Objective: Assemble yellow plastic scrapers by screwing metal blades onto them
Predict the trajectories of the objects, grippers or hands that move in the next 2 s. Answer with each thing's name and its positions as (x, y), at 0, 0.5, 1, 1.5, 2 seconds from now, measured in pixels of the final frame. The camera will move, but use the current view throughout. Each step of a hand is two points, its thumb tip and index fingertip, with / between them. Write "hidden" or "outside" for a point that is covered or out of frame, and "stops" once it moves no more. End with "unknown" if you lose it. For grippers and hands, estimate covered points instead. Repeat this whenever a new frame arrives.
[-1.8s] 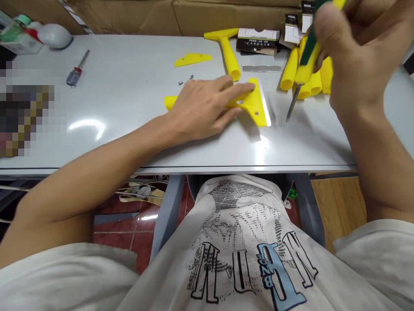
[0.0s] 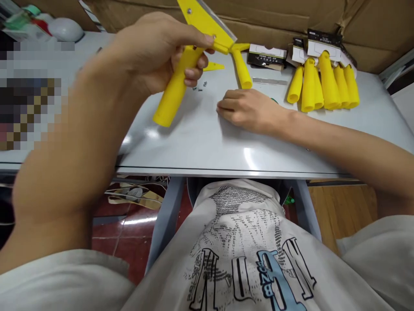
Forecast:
yellow scraper with metal blade: (190, 54) (226, 83) (237, 104) (236, 100) (239, 97)
small metal screw: hidden (285, 81) (262, 103) (261, 101) (259, 104)
left hand: (221, 53)/(219, 56) (254, 99)/(252, 86) (274, 100)/(263, 105) (264, 111)/(261, 108) (262, 116)/(260, 109)
right hand: (223, 112)/(221, 120) (302, 77)/(280, 86) (265, 96)/(257, 102) (261, 97)/(259, 103) (252, 104)/(270, 84)

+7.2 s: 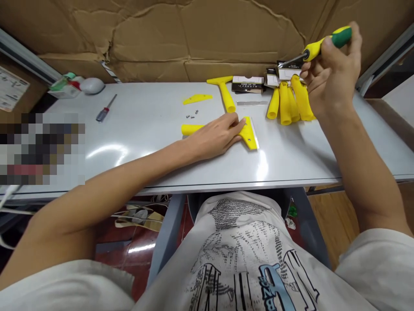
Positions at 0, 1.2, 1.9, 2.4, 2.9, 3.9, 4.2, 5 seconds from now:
yellow scraper with metal blade: (233, 132) (234, 134) (234, 133) (234, 135) (251, 146) (234, 134) stops
green and yellow screwdriver: (317, 48) (266, 86) (259, 91) (260, 89) (258, 90) (265, 91) stops
left hand: (241, 136)/(247, 127) (234, 138)/(229, 134) (234, 139)/(233, 133) (232, 142)/(233, 136) (256, 167)/(255, 155) (218, 130)/(231, 130) (218, 131)/(232, 131) (222, 132)/(230, 132)
right hand: (321, 38)/(349, 23) (256, 101)/(280, 36) (252, 108)/(265, 47) (252, 113)/(270, 43) (247, 106)/(276, 55) (257, 115)/(271, 54) (260, 115)/(268, 55) (263, 115)/(277, 46)

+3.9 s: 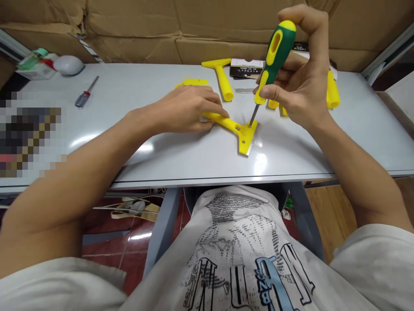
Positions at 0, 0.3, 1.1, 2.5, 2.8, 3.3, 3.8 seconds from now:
yellow scraper with metal blade: (232, 125) (231, 126) (231, 126) (241, 130) (240, 129) (226, 123) (227, 123)
green and yellow screwdriver: (268, 73) (267, 77) (266, 76) (268, 74) (268, 76) (263, 83) (260, 84)
left hand: (214, 120)/(228, 121) (214, 121)/(229, 122) (218, 122)/(228, 122) (229, 136)/(230, 131) (229, 135)/(229, 132) (219, 114)/(224, 117) (222, 113)/(224, 116)
right hand: (259, 102)/(277, 25) (261, 102)/(274, 27) (264, 104)/(284, 20) (264, 81)/(321, 18) (273, 78)/(328, 14) (274, 103)/(301, 34) (269, 90)/(293, 38)

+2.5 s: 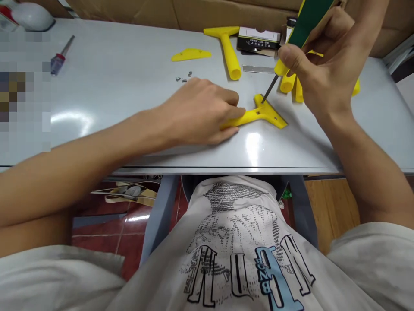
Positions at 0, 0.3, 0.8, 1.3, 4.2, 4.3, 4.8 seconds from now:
yellow scraper with metal blade: (248, 116) (248, 115) (232, 107) (233, 107) (244, 112) (241, 110) (236, 108)
green and yellow screwdriver: (292, 45) (294, 46) (288, 54) (284, 55) (316, 24) (306, 32) (293, 46)
left hand: (235, 122)/(236, 117) (236, 121)/(234, 117) (226, 94)/(230, 100) (230, 93)/(230, 98) (229, 107)/(230, 107) (227, 104)/(232, 105) (229, 98)/(235, 102)
right hand: (285, 55)/outside (301, 48)/outside (296, 82)/outside (293, 64)/outside (321, 43)/outside (307, 53)/outside (283, 67)/outside

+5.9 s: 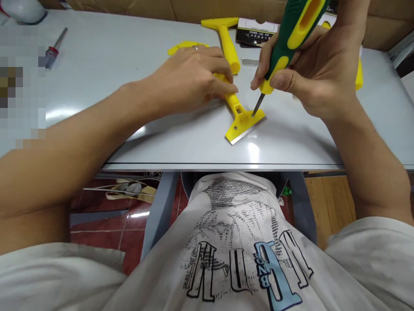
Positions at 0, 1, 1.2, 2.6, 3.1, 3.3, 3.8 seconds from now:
yellow scraper with metal blade: (234, 103) (235, 103) (238, 105) (180, 15) (183, 36) (188, 34) (198, 36)
green and yellow screwdriver: (281, 56) hidden hidden (273, 92) stops
small metal screw: (253, 115) (256, 109) (259, 105) hidden hidden (221, 9) outside
printed cardboard packaging card: (256, 29) (256, 29) (256, 29) (256, 29) (254, 36) (260, 35) outside
left hand: (229, 88)/(235, 95) (225, 87)/(226, 94) (231, 92)/(229, 106) (224, 10)/(215, 11) (232, 13)/(219, 17) outside outside
right hand: (267, 77)/outside (279, 57)/(273, 31) (277, 52)/(284, 23) (257, 99)/(251, 82) (254, 51)/(253, 31) (248, 56)/(247, 25) outside

